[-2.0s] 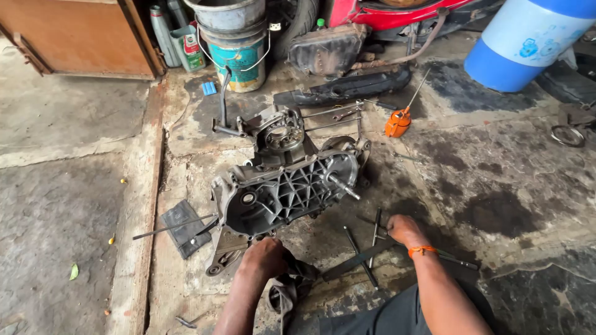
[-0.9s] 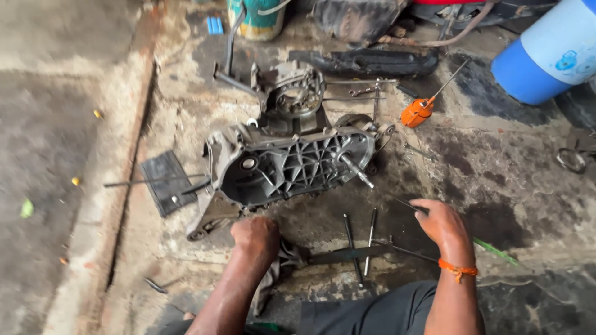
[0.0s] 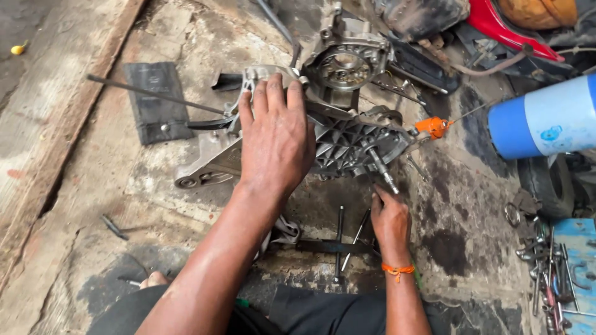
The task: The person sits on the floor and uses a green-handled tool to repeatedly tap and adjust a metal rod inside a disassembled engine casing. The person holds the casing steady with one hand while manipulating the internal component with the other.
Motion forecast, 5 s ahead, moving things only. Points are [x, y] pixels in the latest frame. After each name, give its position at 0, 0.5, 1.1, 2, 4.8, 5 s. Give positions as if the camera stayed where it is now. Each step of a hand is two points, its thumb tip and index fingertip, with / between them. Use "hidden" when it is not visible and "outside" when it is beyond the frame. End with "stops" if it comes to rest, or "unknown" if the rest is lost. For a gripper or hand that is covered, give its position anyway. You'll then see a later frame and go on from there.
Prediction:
green hacksaw blade: [410, 253] [412, 251] [392, 241] [368, 230] [379, 226] [377, 226]
left hand: [303, 120]/[291, 77] [291, 125]/[290, 79] [291, 123]/[289, 75] [285, 117]/[285, 72] unknown
right hand: [376, 197]/[377, 183] [378, 191]/[377, 179] [368, 189]/[371, 179] [363, 180]/[366, 173] [360, 176]/[363, 165] [360, 176]/[364, 165]

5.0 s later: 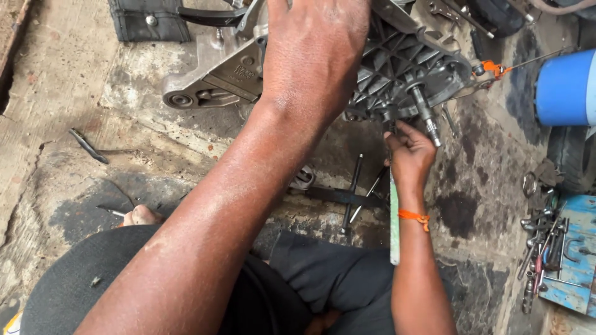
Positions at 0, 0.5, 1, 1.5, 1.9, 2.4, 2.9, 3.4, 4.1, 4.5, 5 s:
green hacksaw blade: [394, 195] [399, 192] [394, 195] [433, 193] [416, 193] [390, 191] [387, 189] [390, 187] [367, 192] [377, 186] [389, 184]
grey ribbed engine casing: [361, 61] [364, 61] [368, 61] [388, 70] [415, 75] [384, 70] [358, 55] [358, 55] [347, 53] [347, 43] [345, 40]
right hand: [390, 135]/[397, 123] [389, 137]/[397, 124] [393, 140]/[399, 126] [399, 137]/[398, 132] [395, 137]/[395, 133] [396, 134]/[390, 131] [390, 128]/[387, 124] [386, 129]/[385, 123] [381, 130]/[374, 127] [372, 129]/[371, 124] [390, 128]/[385, 124]

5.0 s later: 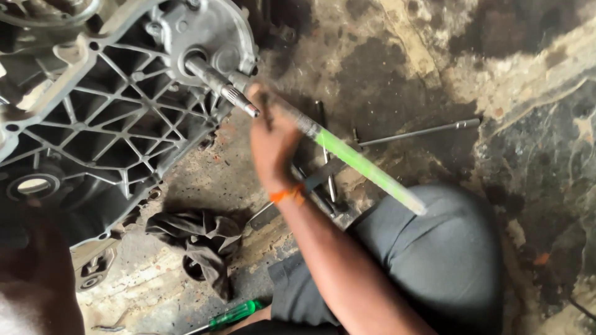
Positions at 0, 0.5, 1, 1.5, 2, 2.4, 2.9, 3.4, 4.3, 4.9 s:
green hacksaw blade: [328, 141] [342, 134] [349, 136] [357, 138] [370, 133] [396, 120] [380, 121] [370, 151] [412, 122] [359, 123]
grey ribbed engine casing: [98, 123] [109, 120] [126, 115] [116, 121] [116, 126] [84, 156] [42, 191] [17, 203] [29, 225] [8, 231]
left hand: [40, 224]/[52, 219] [46, 221]/[52, 249] [67, 228]/[11, 243] [57, 232]/outside [50, 209]/outside [39, 192]/outside [30, 198]/outside [14, 206]/outside outside outside
right hand: [244, 104]/[241, 101] [243, 112]/[241, 113] [251, 103]/[254, 99] [261, 98]/[261, 89] [271, 93]/[276, 84] [287, 98]/[283, 85] [291, 101]/[292, 79] [299, 81]/[298, 71] [372, 73]/[377, 62] [257, 57]/[251, 45]

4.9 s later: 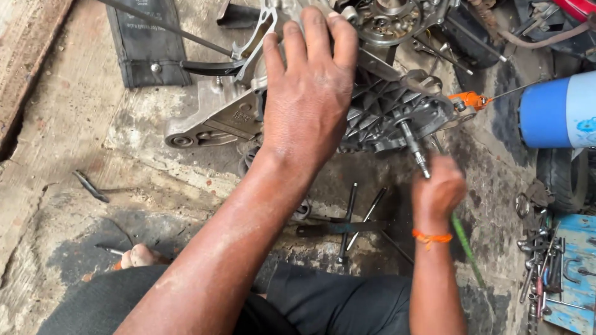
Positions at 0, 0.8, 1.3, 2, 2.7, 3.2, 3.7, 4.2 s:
green hacksaw blade: [454, 220] [448, 236] [445, 237] hidden hidden [408, 214] [387, 191] [399, 205]
left hand: [326, 71]/[328, 13] [328, 71]/[330, 14] [330, 72]/[334, 13] [324, 73]/[328, 16] [326, 64]/[338, 14] [327, 60]/[336, 12] [324, 66]/[330, 9] [332, 57]/[329, 20]
right hand: [429, 160]/[431, 154] [415, 164]/[419, 160] [414, 163]/[414, 165] [398, 161]/[399, 153] [398, 151]/[399, 142] [399, 162]/[402, 146] [387, 159]/[390, 145] [391, 151]/[393, 140]

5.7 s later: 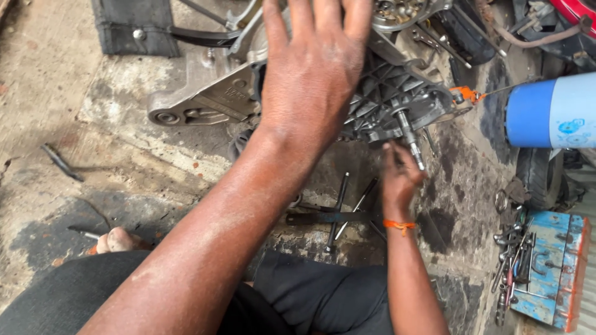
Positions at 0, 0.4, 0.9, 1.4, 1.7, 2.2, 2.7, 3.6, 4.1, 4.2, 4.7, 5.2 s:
green hacksaw blade: hidden [426, 200] [438, 187] [438, 213] [435, 214] [425, 201] [424, 208] [419, 205] [422, 204] [419, 200] [413, 190] [394, 192]
grey ribbed engine casing: [352, 95] [353, 98] [345, 115] stops
dirty grey rag: [241, 144] [218, 179] [203, 202] [243, 179] [283, 161] [245, 141] [275, 155] [268, 144] [239, 142] [240, 139] [236, 142] [285, 189]
left hand: [328, 43]/outside [350, 122]/[362, 85] [252, 207]/[243, 204] [320, 181]/[310, 183] [350, 161]/[356, 147] [301, 160]/[327, 129] [317, 182]/[313, 183] [314, 153]/[293, 151] [306, 160]/[311, 136] [308, 155]/[310, 140] [307, 177]/[300, 170] [325, 184]/[316, 187]
right hand: [389, 151]/[386, 145] [374, 164]/[374, 160] [389, 173]/[391, 175] [414, 183]/[414, 185] [418, 185]/[418, 186] [407, 183]/[407, 185] [413, 186]/[413, 188] [411, 187]/[411, 190] [411, 184]/[411, 187] [406, 183]/[407, 186] [398, 177]/[398, 180] [391, 176]/[385, 174]

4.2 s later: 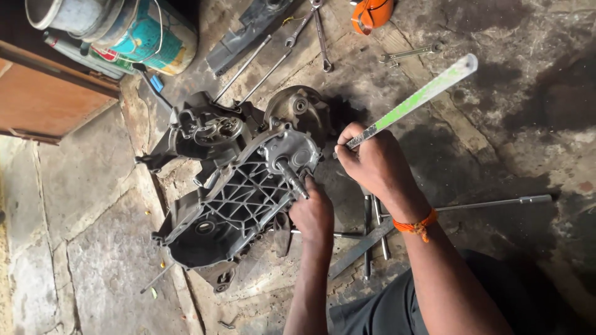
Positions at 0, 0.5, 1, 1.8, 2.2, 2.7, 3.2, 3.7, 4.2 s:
green hacksaw blade: [402, 110] [382, 113] [365, 147] [360, 193] [389, 137] [365, 185] [386, 164] [390, 142] [381, 168]
dirty grey rag: [284, 226] [288, 227] [340, 216] [313, 201] [304, 207] [307, 213] [320, 202] [338, 199] [331, 196]
left hand: [315, 189]/[306, 179] [342, 191]/[335, 192] [327, 204]/[331, 209] [318, 190]/[305, 187] [315, 189]/[310, 185] [329, 190]/[320, 190] [333, 193]/[332, 189] [337, 201]/[343, 202] [317, 181]/[321, 179]
right hand: [338, 148]/[346, 144] [330, 153]/[338, 149] [325, 161]/[330, 157] [320, 179]/[316, 175] [326, 163]/[328, 161] [319, 170]/[317, 164] [321, 169]/[317, 164] [334, 169]/[334, 171] [322, 170]/[321, 168]

